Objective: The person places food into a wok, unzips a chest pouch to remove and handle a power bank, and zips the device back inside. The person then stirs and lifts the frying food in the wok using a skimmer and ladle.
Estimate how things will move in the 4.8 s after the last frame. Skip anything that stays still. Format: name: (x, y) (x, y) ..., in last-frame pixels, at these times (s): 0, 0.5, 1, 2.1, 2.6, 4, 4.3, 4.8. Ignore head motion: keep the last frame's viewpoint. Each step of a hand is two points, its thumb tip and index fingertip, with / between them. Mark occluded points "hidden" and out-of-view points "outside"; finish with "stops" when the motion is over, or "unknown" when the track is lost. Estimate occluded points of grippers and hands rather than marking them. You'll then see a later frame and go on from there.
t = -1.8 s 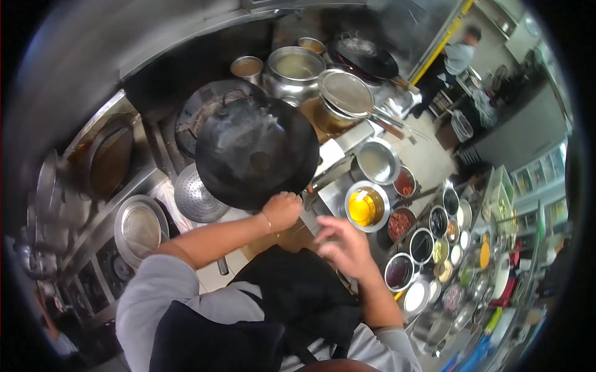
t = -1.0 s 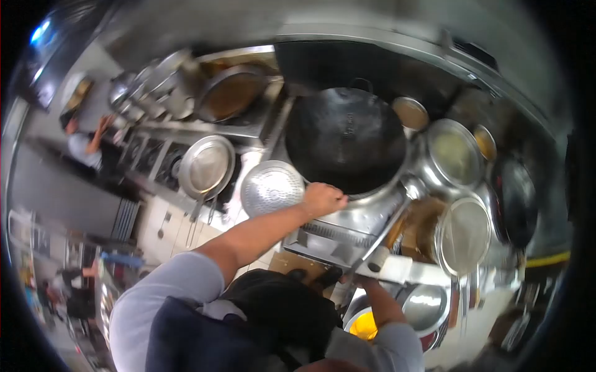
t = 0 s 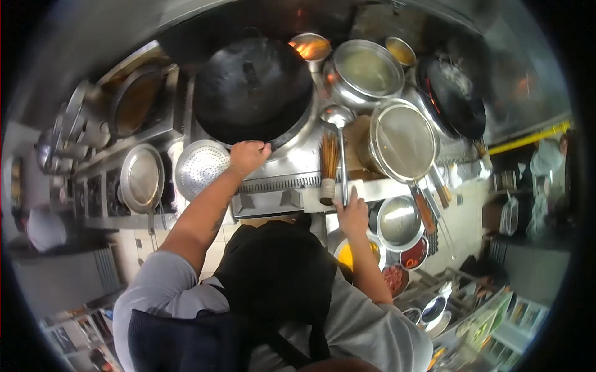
bamboo wok brush: (328, 169) (328, 171) (292, 39) (277, 65) (265, 100) (326, 185) (322, 154) (332, 161)
left hand: (269, 146)/(260, 152) (262, 150)/(259, 144) (183, 197)/(181, 186) (161, 221)/(162, 217) (175, 225)/(176, 222) (209, 310)/(208, 311) (209, 295)/(209, 298) (250, 229)/(248, 231)
right hand: (336, 202)/(357, 187) (330, 199)/(340, 176) (279, 73)/(288, 62) (279, 79)/(281, 73) (267, 109)/(269, 105) (309, 232)/(326, 212) (315, 191)/(330, 172) (437, 235)/(455, 227)

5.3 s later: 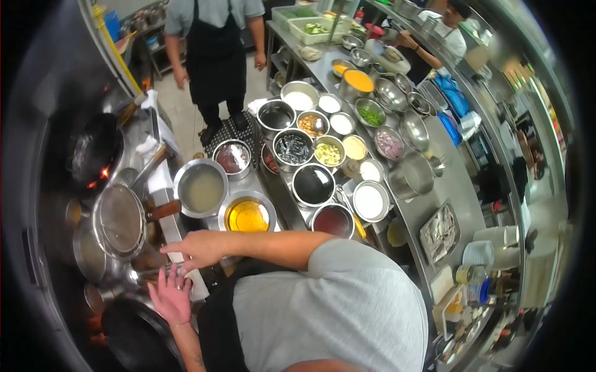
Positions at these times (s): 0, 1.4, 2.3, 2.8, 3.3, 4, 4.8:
long steel ladle with wooden grip: (149, 272) (154, 268) (135, 207) (142, 225) (124, 236) (133, 315) (143, 227)
stacked mesh strainers: (121, 219) (118, 220) outside outside (147, 370) (135, 352) (147, 369)
left hand: (149, 281)/(164, 266) (158, 275)/(156, 274) outside outside outside (180, 371)/(180, 371) outside
right hand: (191, 270)/(168, 249) (173, 269)/(172, 268) (173, 253)/(150, 236) (143, 251)/(147, 252) (122, 275)/(124, 275) (174, 338)/(149, 341) (142, 256)/(144, 255)

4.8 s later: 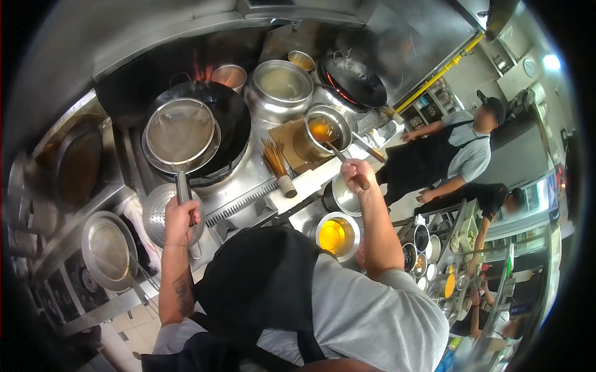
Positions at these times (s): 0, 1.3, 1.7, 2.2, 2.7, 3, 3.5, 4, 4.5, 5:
long steel ladle with wooden grip: (332, 148) (271, 123) (349, 137) (337, 148) (308, 127) (244, 129) (345, 142) (341, 152) (325, 131) (296, 124)
stacked mesh strainers: (182, 134) (188, 130) (183, 131) (180, 136) (184, 139) (193, 135) (189, 135) (194, 133) (211, 131) (193, 129)
left hand: (195, 202)/(192, 200) (206, 188)/(203, 186) (198, 198)/(195, 195) (196, 201)/(194, 201) (207, 199)/(203, 197) (215, 192)/(212, 192) (207, 198)/(204, 194) (206, 200)/(202, 198) (211, 195)/(208, 195) (210, 189)/(206, 187)
right hand: (346, 160)/(351, 164) (301, 173)/(294, 146) (361, 179)/(362, 157) (356, 158)/(358, 163) (341, 145)/(341, 146) (279, 180)/(276, 156) (355, 175)/(354, 161) (355, 159)/(360, 164) (339, 152)/(345, 156) (314, 186)/(314, 152)

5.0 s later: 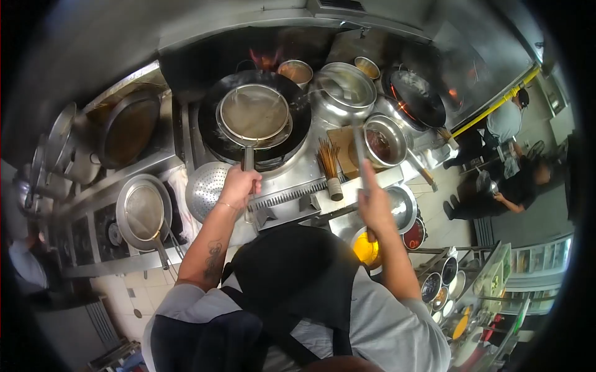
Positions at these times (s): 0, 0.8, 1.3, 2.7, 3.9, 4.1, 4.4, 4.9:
long steel ladle with wooden grip: (355, 128) (390, 162) (383, 137) (388, 162) (344, 123) (347, 149) (344, 158) (342, 162)
stacked mesh strainers: (254, 114) (248, 108) (249, 118) (244, 120) (254, 87) (253, 66) (314, 87) (394, 130)
left hand: (260, 175)/(256, 172) (247, 183)/(247, 176) (252, 183)/(249, 181) (246, 187)/(244, 186) (258, 156)/(253, 155) (256, 144)/(251, 139) (306, 154)/(302, 151) (386, 181)/(383, 179)
right hand: (361, 193)/(368, 160) (403, 170)/(406, 174) (406, 159)/(407, 162) (405, 172)/(407, 177) (349, 191)/(357, 164) (355, 196)/(358, 173) (351, 198)/(353, 182) (375, 235)/(380, 223)

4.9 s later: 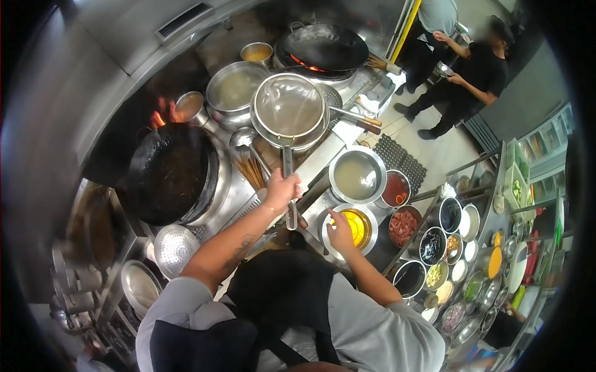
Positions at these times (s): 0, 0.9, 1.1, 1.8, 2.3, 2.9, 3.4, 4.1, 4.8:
left hand: (297, 174)/(295, 172) (222, 269)/(222, 255) (257, 289)/(261, 279) (320, 337)/(328, 329) outside outside outside outside outside
right hand: (328, 227)/(328, 212) (312, 289)/(320, 293) (319, 320)/(321, 318) outside outside outside outside outside (425, 371)/(424, 366)

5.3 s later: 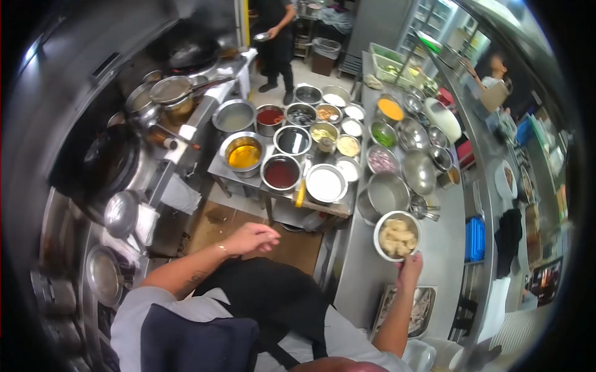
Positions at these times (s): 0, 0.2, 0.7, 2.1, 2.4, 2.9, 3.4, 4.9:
small steel bowl: (397, 236) (299, 213) (117, 165) (344, 248) (410, 275) (425, 251) stops
pale food pieces: (397, 238) (294, 214) (118, 166) hidden hidden hidden hidden (99, 147)
left hand: (273, 235)/(278, 236) (267, 221)/(273, 223) (112, 184)/(118, 184) (327, 238)/(328, 242) (398, 270)/(398, 272) (363, 285)/(358, 283) (185, 187)/(187, 180) (191, 204)/(195, 204)
right hand: (405, 253)/(407, 248) (321, 227)/(321, 220) (194, 186)/(195, 179) (299, 282)/(304, 276) (323, 323)/(327, 319) (326, 304)/(329, 299) (291, 246)/(292, 239) (301, 283)/(305, 283)

